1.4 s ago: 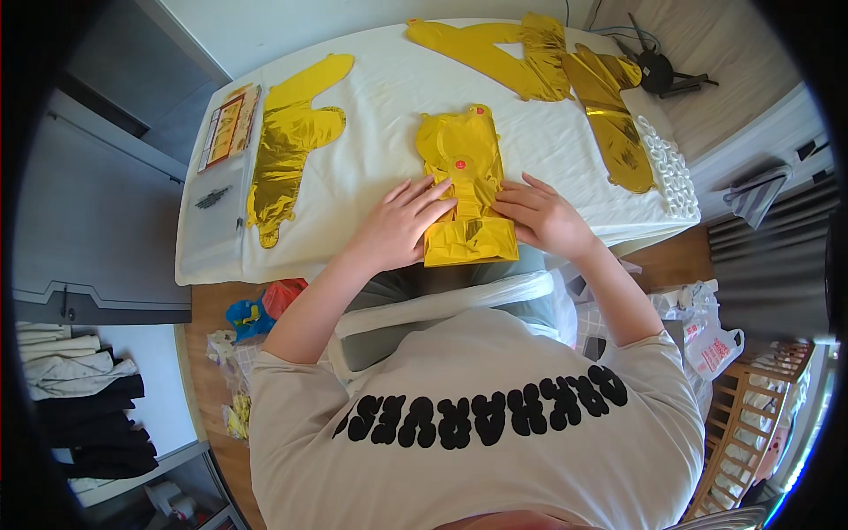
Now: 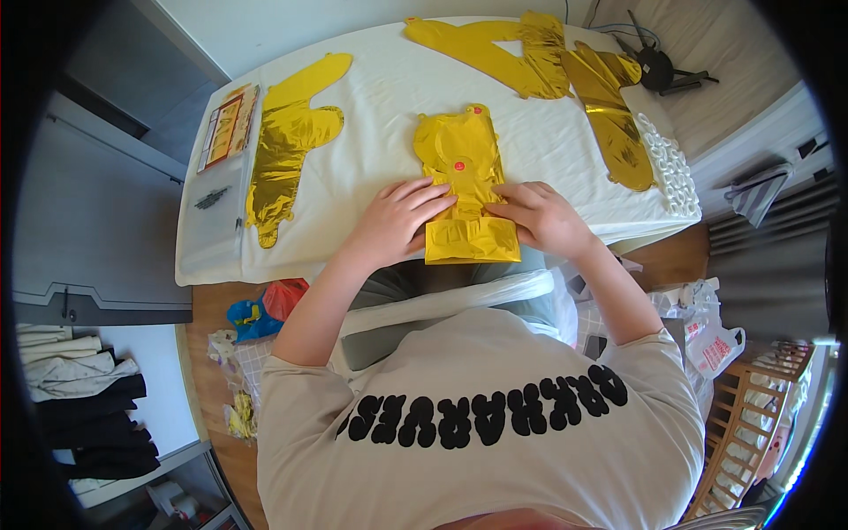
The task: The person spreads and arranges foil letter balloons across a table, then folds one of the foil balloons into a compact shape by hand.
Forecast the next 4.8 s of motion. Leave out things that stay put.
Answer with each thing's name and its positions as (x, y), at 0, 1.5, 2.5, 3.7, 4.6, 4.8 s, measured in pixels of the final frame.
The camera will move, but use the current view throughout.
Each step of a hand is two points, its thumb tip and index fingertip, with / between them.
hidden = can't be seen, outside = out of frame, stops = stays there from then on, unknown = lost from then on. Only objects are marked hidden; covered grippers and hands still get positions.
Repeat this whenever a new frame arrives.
gold foil letter balloon: (466, 188) (462, 159) (457, 158) stops
left hand: (427, 226)/(451, 199) (425, 196)/(401, 167) (442, 215)/(437, 189) (480, 250)/(458, 200) (447, 235)/(441, 198) (407, 194)/(418, 180)
right hand: (516, 223)/(493, 201) (507, 193)/(515, 148) (506, 198)/(496, 188) (450, 182)/(430, 157) (451, 209)/(423, 150) (450, 213)/(421, 151)

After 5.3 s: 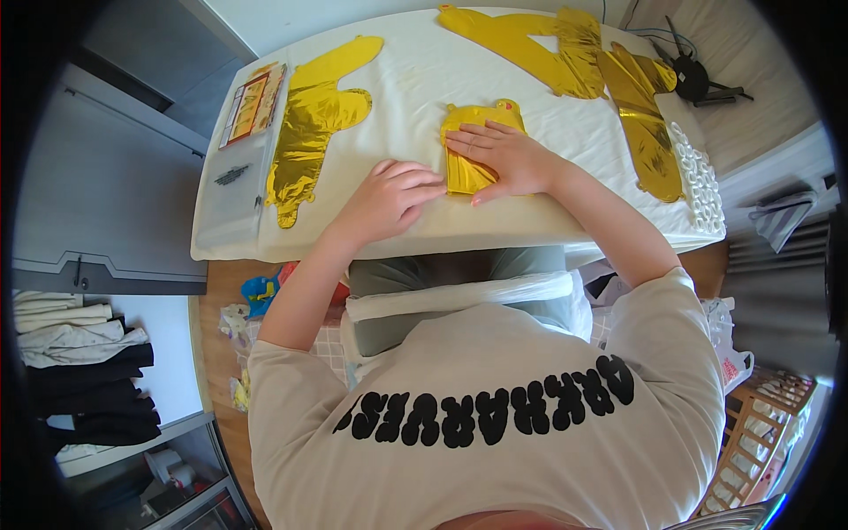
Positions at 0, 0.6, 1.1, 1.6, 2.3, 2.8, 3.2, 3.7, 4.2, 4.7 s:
gold foil letter balloon: (483, 150) (483, 150) (482, 150) (492, 152) (493, 152) (493, 153) (494, 154) (493, 152) (494, 167) (501, 188)
left hand: (419, 201)/(441, 189) (401, 197)/(439, 193) (425, 225)/(449, 200) (479, 177)/(456, 176) (506, 190)/(511, 136) (507, 196)/(512, 138) (508, 197)/(511, 138) (506, 198)/(511, 137) (507, 207)/(508, 144) (475, 241)/(504, 211)

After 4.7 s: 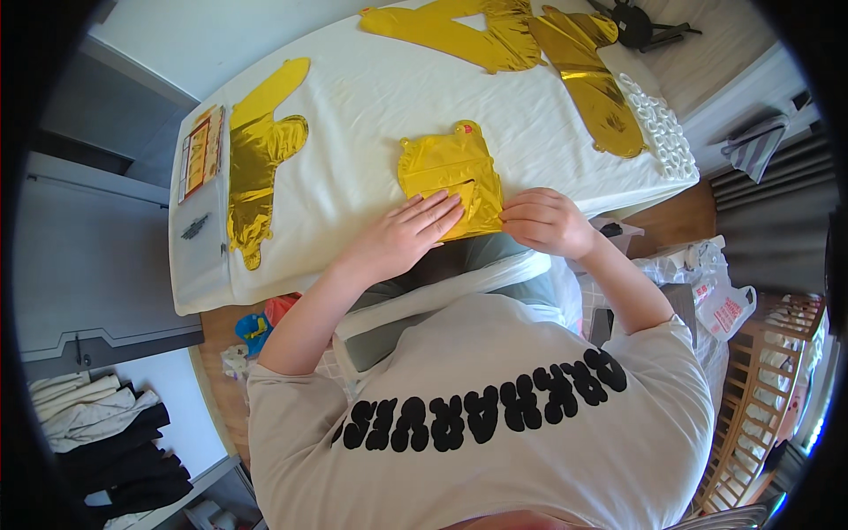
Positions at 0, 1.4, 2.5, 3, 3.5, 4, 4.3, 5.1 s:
left hand: (437, 241)/(458, 206) (451, 163)/(452, 117) (451, 167)/(449, 116) (452, 168)/(448, 121) (450, 169)/(439, 138) (454, 171)/(444, 131) (457, 172)/(450, 126) unknown
right hand: (515, 232)/(508, 226) (461, 131)/(459, 103) (459, 136)/(457, 97) (471, 138)/(451, 111) (474, 145)/(463, 137) (479, 150)/(465, 145) (486, 163)/(468, 152) (493, 173)/(470, 161)

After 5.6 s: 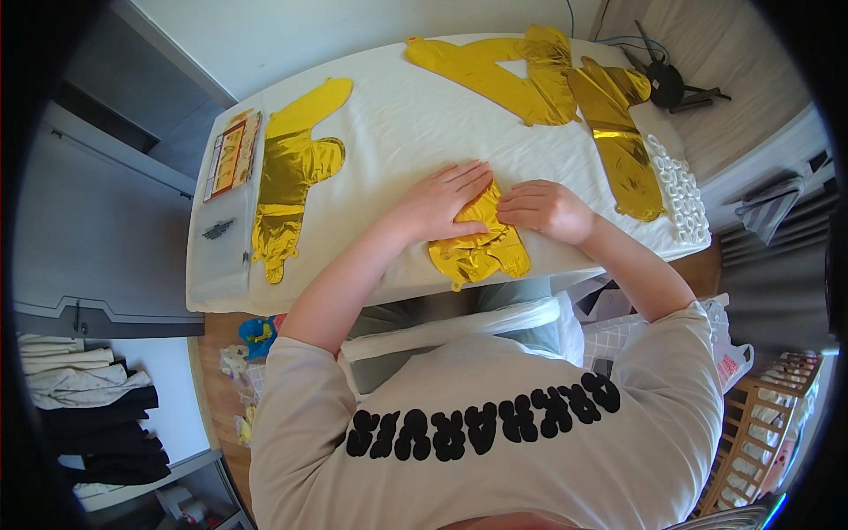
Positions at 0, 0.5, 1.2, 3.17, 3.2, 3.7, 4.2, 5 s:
gold foil letter balloon: (477, 236) (475, 235) (467, 214) (477, 245) stops
left hand: (483, 228)/(487, 172) (477, 235)/(488, 173) (472, 192)/(486, 162) unknown
right hand: (520, 223)/(504, 215) (519, 231)/(506, 223) (495, 214)/(485, 181) (506, 252)/(495, 233) (505, 259)/(493, 239) (500, 283)/(486, 263) (501, 294)/(482, 281) (499, 256)/(499, 223)

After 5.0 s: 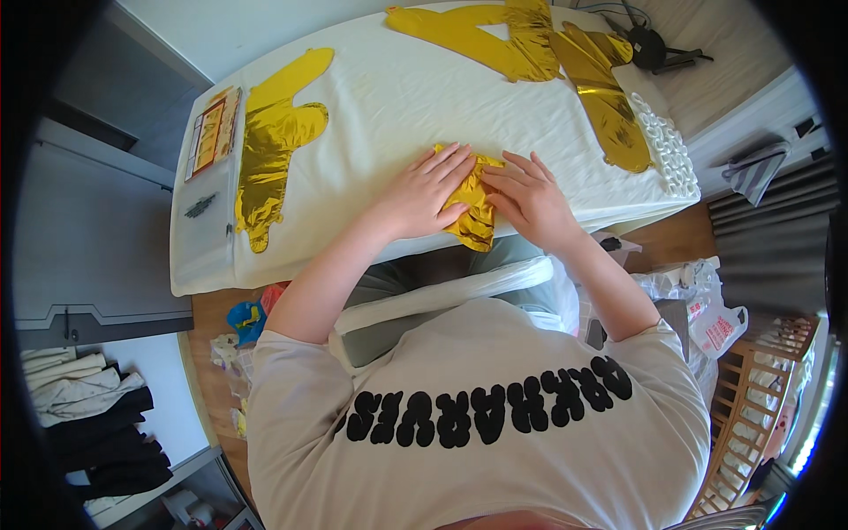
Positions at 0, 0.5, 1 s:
right hand: (490, 208)/(487, 175) (493, 231)/(484, 183) (495, 229)/(484, 214)

